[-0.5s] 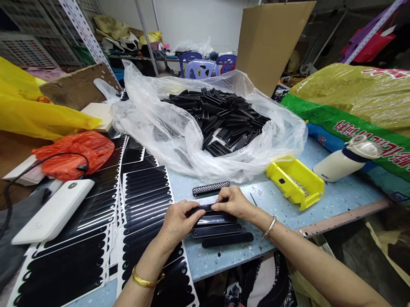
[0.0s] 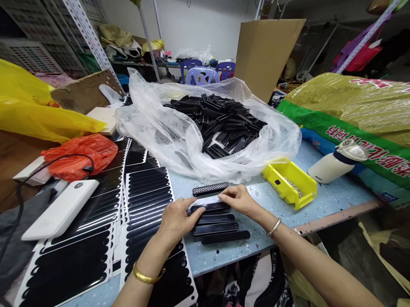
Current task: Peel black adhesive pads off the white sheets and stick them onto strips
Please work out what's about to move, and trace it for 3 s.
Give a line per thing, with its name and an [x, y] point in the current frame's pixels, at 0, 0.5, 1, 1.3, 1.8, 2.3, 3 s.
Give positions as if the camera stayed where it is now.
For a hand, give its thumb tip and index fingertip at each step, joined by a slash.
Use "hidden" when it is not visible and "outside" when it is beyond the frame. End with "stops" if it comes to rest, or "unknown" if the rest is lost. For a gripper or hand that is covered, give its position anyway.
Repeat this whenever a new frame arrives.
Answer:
left hand: [203, 207]/[199, 201] [208, 197]/[202, 209] [209, 203]/[205, 208] [187, 198]/[187, 211] [195, 204]/[194, 214] [193, 214]/[197, 210] [195, 214]/[199, 210]
right hand: [218, 195]/[219, 201] [217, 197]/[221, 206] [217, 200]/[221, 210] [215, 199]/[219, 209] [214, 202]/[216, 208] [196, 204]/[200, 209] [226, 204]/[226, 204]

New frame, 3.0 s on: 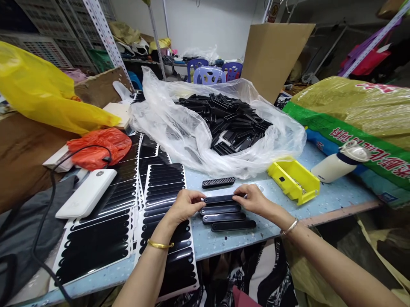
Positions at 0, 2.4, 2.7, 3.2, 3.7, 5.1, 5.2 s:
white sheet of black adhesive pads: [164, 215] [168, 222] [172, 224] [166, 209] [165, 202] [171, 201] [171, 198]
left hand: [205, 204]/[208, 201] [149, 237]/[138, 222] [150, 245]/[151, 236] [142, 218]/[143, 214] [157, 246]/[151, 230] [165, 242]/[165, 252] [167, 239]/[164, 251]
right hand: [233, 196]/[233, 196] [178, 283]/[187, 258] [190, 265]/[189, 251] [179, 253]/[173, 240] [179, 218]/[175, 212] [165, 242]/[170, 242] [169, 240]/[169, 245]

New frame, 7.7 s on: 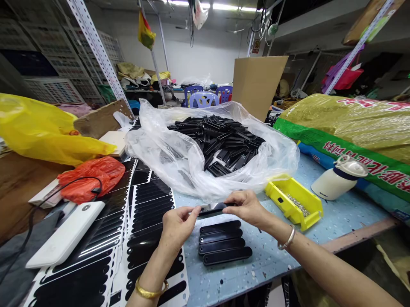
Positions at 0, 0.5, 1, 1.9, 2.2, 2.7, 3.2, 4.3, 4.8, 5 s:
left hand: [199, 207]/[194, 217] [197, 219]/[201, 218] [200, 222]/[203, 216] [203, 221]/[203, 216] [202, 222]/[202, 216] [202, 222]/[202, 216] [202, 216]/[202, 215] stops

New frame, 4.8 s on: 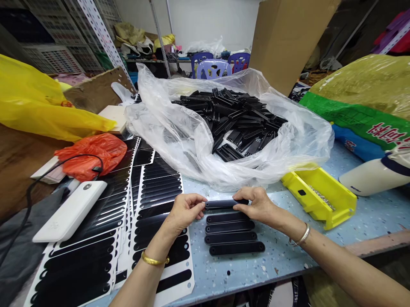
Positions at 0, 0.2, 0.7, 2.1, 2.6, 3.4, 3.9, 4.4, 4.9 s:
left hand: [209, 205]/[209, 203] [210, 204]/[210, 203] [212, 200]/[208, 204] [213, 200]/[208, 204] [213, 200]/[208, 204] [213, 201]/[208, 205] [213, 200]/[208, 205] [211, 199]/[207, 204] [222, 205]/[219, 196]
right hand: [235, 206]/[233, 203] [235, 204]/[233, 202] [235, 205]/[233, 201] [236, 208]/[231, 202] [237, 210]/[233, 201] [238, 210]/[234, 201] [250, 204]/[248, 197] [247, 202]/[246, 195] [230, 206]/[239, 196]

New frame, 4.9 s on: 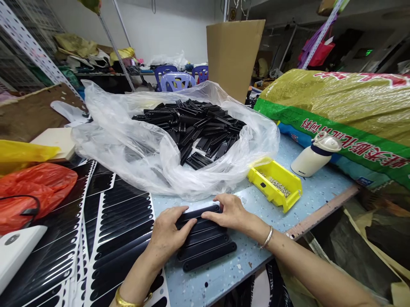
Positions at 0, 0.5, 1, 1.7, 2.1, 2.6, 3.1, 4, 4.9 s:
black plastic strip with patterned face: [200, 214] [197, 215] [199, 215] [194, 209] [189, 235] [185, 252] [188, 276] [186, 290] [193, 258]
left hand: [194, 217]/[191, 208] [194, 217]/[196, 216] [194, 217]/[196, 217] [189, 214]/[191, 211] [195, 238]/[196, 229] [188, 255]/[190, 239] [192, 252]/[199, 237] [196, 252]/[199, 234] [191, 260]/[199, 241]
right hand: [202, 216]/[212, 203] [206, 207]/[215, 211] [211, 202]/[217, 207] [209, 187]/[212, 199] [182, 227]/[196, 222] [191, 228]/[193, 237] [191, 216]/[194, 226] [191, 223]/[194, 237] [203, 208]/[195, 216]

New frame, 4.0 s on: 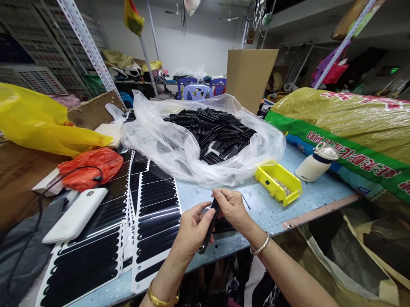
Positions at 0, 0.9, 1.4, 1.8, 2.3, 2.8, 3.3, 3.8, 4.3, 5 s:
black plastic strip with patterned face: [209, 225] [212, 211] [208, 212] [208, 213] [210, 205] [210, 205] [216, 200] [216, 201] [213, 202] [210, 194]
black plastic strip: [216, 209] [216, 209] [216, 209] [216, 209] [216, 209] [216, 209] [216, 209] [216, 209] [215, 209] [212, 197]
black plastic strip: [216, 215] [216, 215] [216, 215] [216, 215] [216, 215] [216, 215] [216, 215] [216, 215] [215, 215] [211, 201]
black plastic strip: [216, 221] [216, 221] [216, 221] [216, 221] [216, 221] [216, 221] [216, 221] [216, 221] [214, 221] [208, 205]
black plastic strip: [220, 228] [220, 228] [220, 228] [220, 228] [220, 228] [220, 228] [220, 228] [220, 228] [219, 229] [206, 209]
left hand: [215, 206]/[214, 204] [212, 211]/[214, 209] [212, 219]/[210, 211] [209, 223]/[211, 214] [183, 205]/[191, 202] [199, 201]/[196, 197] [202, 198]/[202, 209] [187, 207]/[186, 195] [189, 207]/[189, 198] [216, 284]/[210, 258]
right hand: [213, 189]/[213, 202] [221, 181]/[213, 191] [205, 204]/[209, 201] [221, 188]/[214, 198] [226, 203]/[221, 202] [221, 209]/[220, 204] [225, 201]/[224, 202] [232, 194]/[231, 186] [212, 219]/[216, 194] [212, 218]/[212, 193]

